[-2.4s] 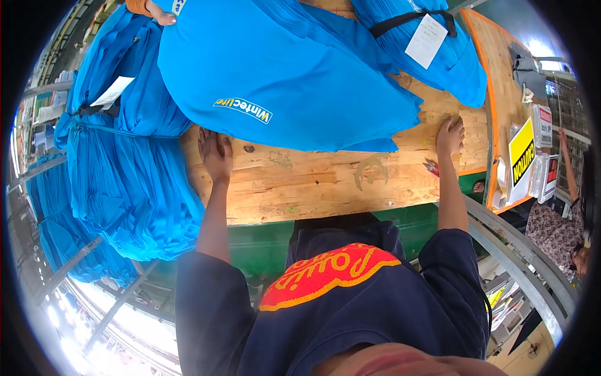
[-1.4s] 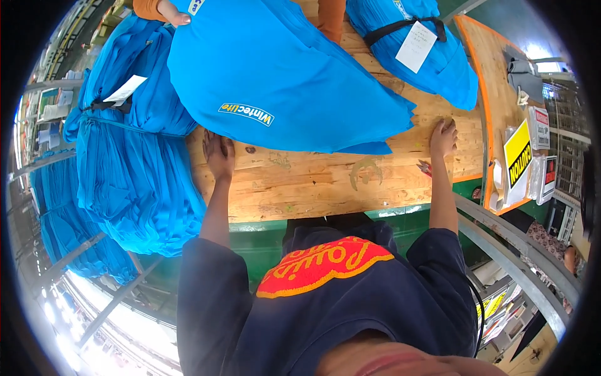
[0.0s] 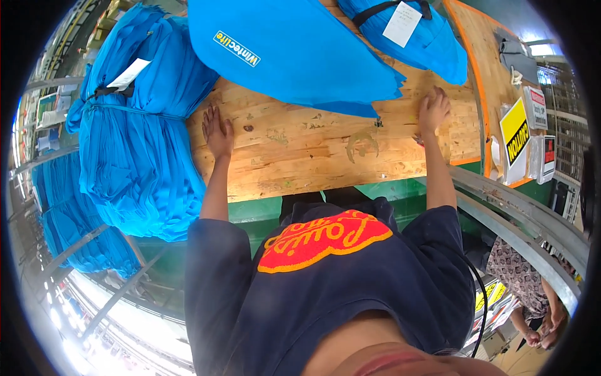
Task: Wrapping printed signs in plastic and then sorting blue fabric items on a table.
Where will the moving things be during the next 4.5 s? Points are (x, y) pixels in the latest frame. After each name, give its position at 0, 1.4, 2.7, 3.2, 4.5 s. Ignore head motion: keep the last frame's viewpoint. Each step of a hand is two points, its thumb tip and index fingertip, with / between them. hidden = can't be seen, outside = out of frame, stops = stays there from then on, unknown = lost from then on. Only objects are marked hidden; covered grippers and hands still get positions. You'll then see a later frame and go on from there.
right hand: (431, 97)/(442, 92) (387, 111)/(393, 98) stops

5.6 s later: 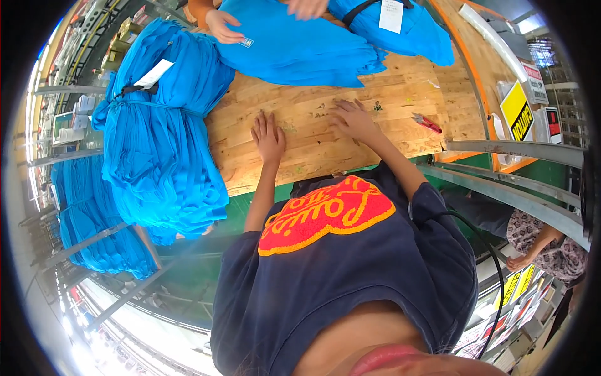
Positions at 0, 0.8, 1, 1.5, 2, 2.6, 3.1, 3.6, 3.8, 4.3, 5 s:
right hand: (338, 120)/(334, 107) (391, 119)/(395, 104) stops

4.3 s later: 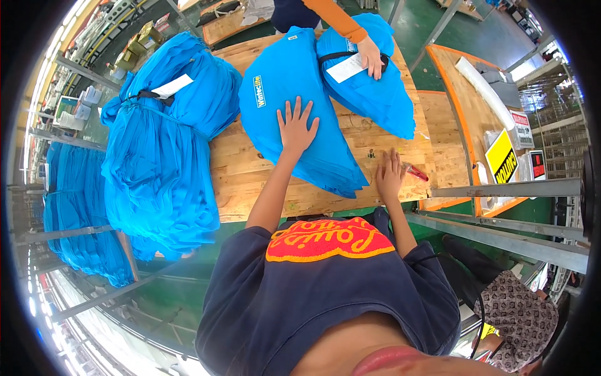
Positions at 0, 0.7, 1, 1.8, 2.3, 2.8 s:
right hand: (382, 166)/(387, 153) (381, 166)/(387, 153) (382, 166)/(387, 153) (296, 91)/(294, 76) (282, 61)/(290, 46) (293, 42)/(302, 35)

